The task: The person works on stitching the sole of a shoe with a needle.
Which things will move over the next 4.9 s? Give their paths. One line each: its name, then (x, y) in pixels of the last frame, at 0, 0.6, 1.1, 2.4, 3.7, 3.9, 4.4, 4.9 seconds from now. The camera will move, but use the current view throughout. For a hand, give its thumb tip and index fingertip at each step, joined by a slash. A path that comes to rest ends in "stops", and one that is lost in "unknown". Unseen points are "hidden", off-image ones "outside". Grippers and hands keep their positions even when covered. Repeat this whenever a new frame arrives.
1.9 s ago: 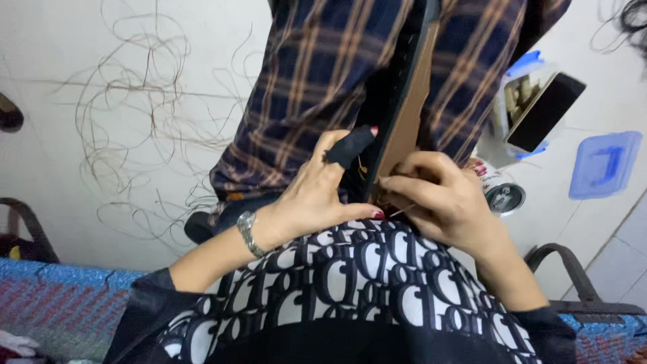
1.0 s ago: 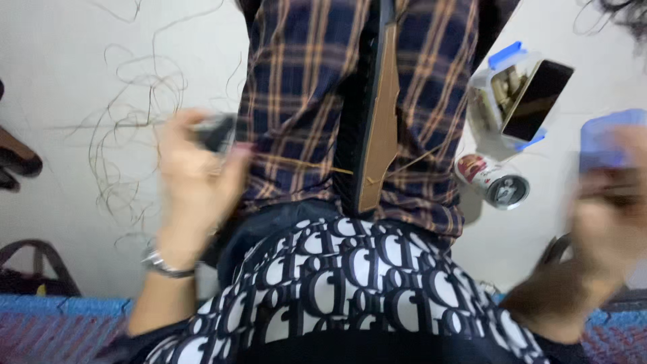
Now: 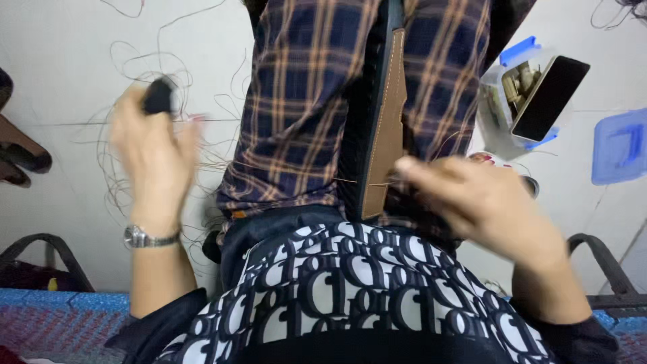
brown sandal with black sole: (378, 121) (386, 114) (389, 111) (382, 111) (384, 117) stops
stitching awl with wooden handle: (409, 182) (418, 178) (392, 179) (429, 201) (449, 189) (482, 205) (543, 111) (412, 171)
tan stitching thread: (364, 183) (402, 172) (345, 179) (365, 178) (381, 170) (387, 180) (355, 179) (346, 166)
left hand: (213, 128)/(178, 110) (366, 217)/(339, 150) (370, 216)/(345, 147) (360, 210)/(341, 143) (324, 172)/(307, 165) (345, 215)/(357, 202) (256, 216)/(253, 216) (100, 146)/(60, 125)
right hand: (447, 170)/(420, 146) (420, 201)/(380, 167) (389, 188)/(373, 168) (395, 207)/(392, 195) (482, 170)/(471, 147) (435, 214)/(427, 208) (503, 125)/(512, 117) (449, 184)/(433, 158)

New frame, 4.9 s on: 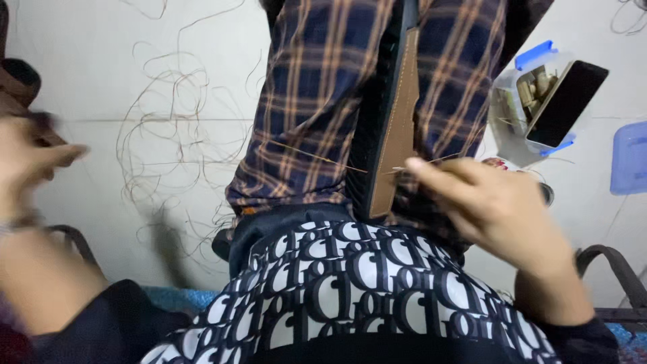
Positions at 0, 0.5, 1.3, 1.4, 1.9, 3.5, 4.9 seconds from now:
stitching awl with wooden handle: (417, 172) (427, 166) (396, 167) (398, 166) (393, 165) (644, 186) (433, 170)
tan stitching thread: (354, 168) (359, 168) (355, 167) (354, 178) (362, 167) (385, 168) (360, 170)
left hand: (119, 141)/(83, 120) (368, 211)/(370, 115) (364, 205)/(331, 165) (346, 200)/(330, 184) (364, 195)/(361, 173) (272, 139)/(253, 123) (368, 208)/(343, 150)
right hand: (454, 187)/(438, 159) (434, 182)/(399, 155) (402, 178)/(400, 165) (410, 173)/(416, 174) (400, 172)/(398, 163) (601, 169)/(612, 139) (433, 179)/(401, 155)

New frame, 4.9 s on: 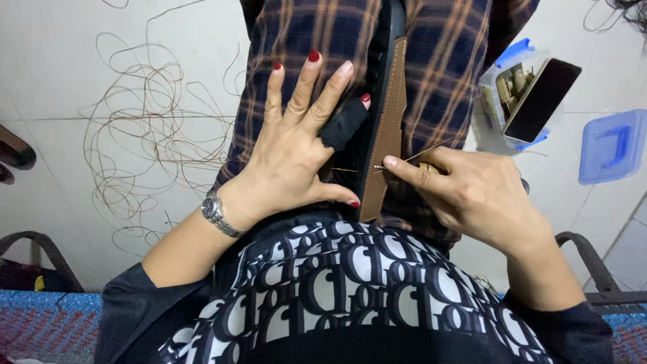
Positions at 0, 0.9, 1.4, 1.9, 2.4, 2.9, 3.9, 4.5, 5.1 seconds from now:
stitching awl with wooden handle: (421, 170) (383, 169) (389, 161) (449, 205) (418, 187) (469, 165) (425, 168) (421, 165) (391, 168)
tan stitching thread: (349, 171) (343, 169) (359, 163) (375, 174) (381, 166) (385, 163) (354, 167) (351, 167) (347, 169)
left hand: (357, 209)/(331, 151) (364, 215)/(368, 111) (350, 183)/(351, 167) (352, 197)/(332, 148) (364, 190)/(343, 146) (299, 154)/(278, 144) (321, 165)/(283, 86) (361, 211)/(372, 108) (364, 209)/(371, 108)
right hand: (421, 179)/(389, 157) (390, 179)/(379, 161) (396, 165)/(403, 167) (430, 218)/(420, 174) (423, 173)/(413, 165) (484, 177)/(484, 150) (429, 180)/(400, 157) (421, 179)/(390, 152) (407, 181)/(392, 162)

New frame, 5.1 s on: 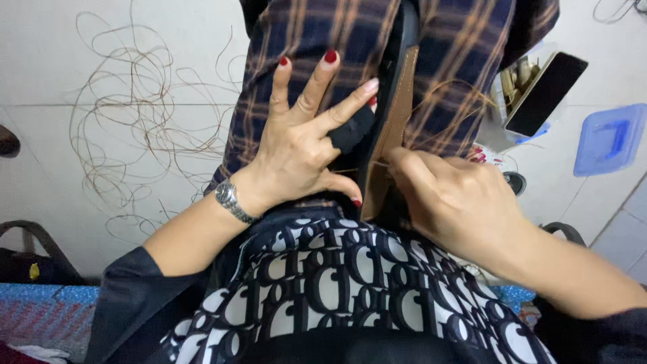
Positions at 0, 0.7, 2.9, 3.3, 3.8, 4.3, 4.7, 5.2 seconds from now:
stitching awl with wooden handle: (394, 170) (404, 164) (464, 187) (496, 139) (435, 163) (434, 165) (416, 158) (393, 150)
tan stitching thread: (349, 171) (415, 147) (397, 165) (374, 170) (359, 164) (365, 163) (356, 163) (361, 154)
left hand: (366, 213)/(375, 107) (352, 189)/(331, 193) (325, 168)/(306, 157) (358, 197)/(329, 196) (282, 126)/(237, 74) (383, 204)/(383, 99) (382, 203)/(381, 94) (354, 177)/(359, 163)
right hand: (410, 183)/(395, 164) (410, 175)/(408, 163) (496, 176)/(502, 144) (437, 146)/(436, 151) (444, 169)/(410, 150) (447, 180)/(404, 146) (409, 176)/(404, 159) (409, 157)/(426, 167)

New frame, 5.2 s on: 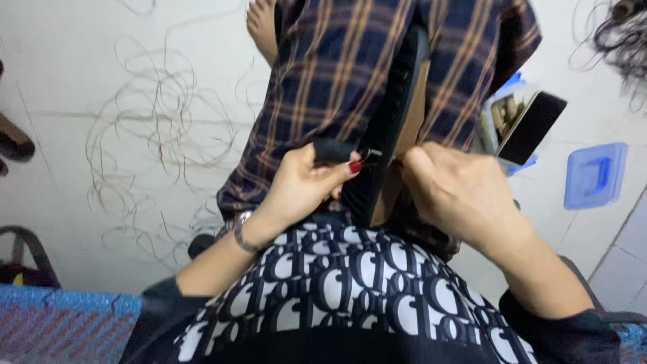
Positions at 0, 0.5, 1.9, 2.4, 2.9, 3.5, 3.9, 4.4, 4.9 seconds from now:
brown sandal with black sole: (394, 129) (394, 129) (394, 137) (411, 134) (411, 134) (411, 134) (404, 150) (391, 156) (391, 156)
stitching awl with wooden handle: (394, 160) (386, 162) (443, 198) (412, 182) (445, 173) (480, 116) (397, 111) (453, 158) (531, 118)
tan stitching thread: (366, 162) (363, 166) (373, 163) (372, 162) (396, 149) (391, 153) (465, 89) (346, 179) (403, 171)
left hand: (359, 182)/(364, 170) (349, 172)/(354, 159) (367, 202)/(345, 139) (349, 178)/(342, 148) (349, 177)/(320, 184) (357, 199)/(325, 214) (397, 214)/(368, 149) (209, 136)/(197, 109) (378, 205)/(358, 110)
right hand: (408, 166)/(423, 175) (415, 181)/(402, 162) (418, 195)/(419, 177) (441, 169)/(441, 180) (469, 176)/(471, 150) (440, 94)/(464, 95) (384, 111)/(438, 47) (454, 160)/(449, 146) (511, 138)/(508, 118)

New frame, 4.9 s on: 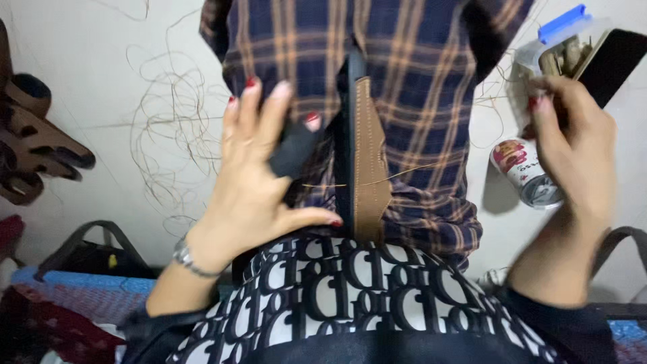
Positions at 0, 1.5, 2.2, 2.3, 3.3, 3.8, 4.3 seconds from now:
stitching awl with wooden handle: (541, 96) (355, 184) (407, 207) (456, 227) outside (479, 166) (400, 190)
tan stitching thread: (364, 183) (319, 188) (350, 187) (361, 187) (370, 179) (364, 188) (341, 179)
left hand: (340, 220)/(309, 120) (338, 230)/(322, 155) (355, 221)/(329, 184) (352, 221)/(325, 172) (222, 152)/(208, 145) (337, 214)/(309, 206) (211, 134)/(175, 111)
right hand: (516, 122)/(513, 98) (363, 199)/(361, 184) (448, 237)/(406, 197) (469, 252)/(425, 202) (622, 129)/(623, 132) (431, 179)/(429, 182) (440, 185)/(404, 162)

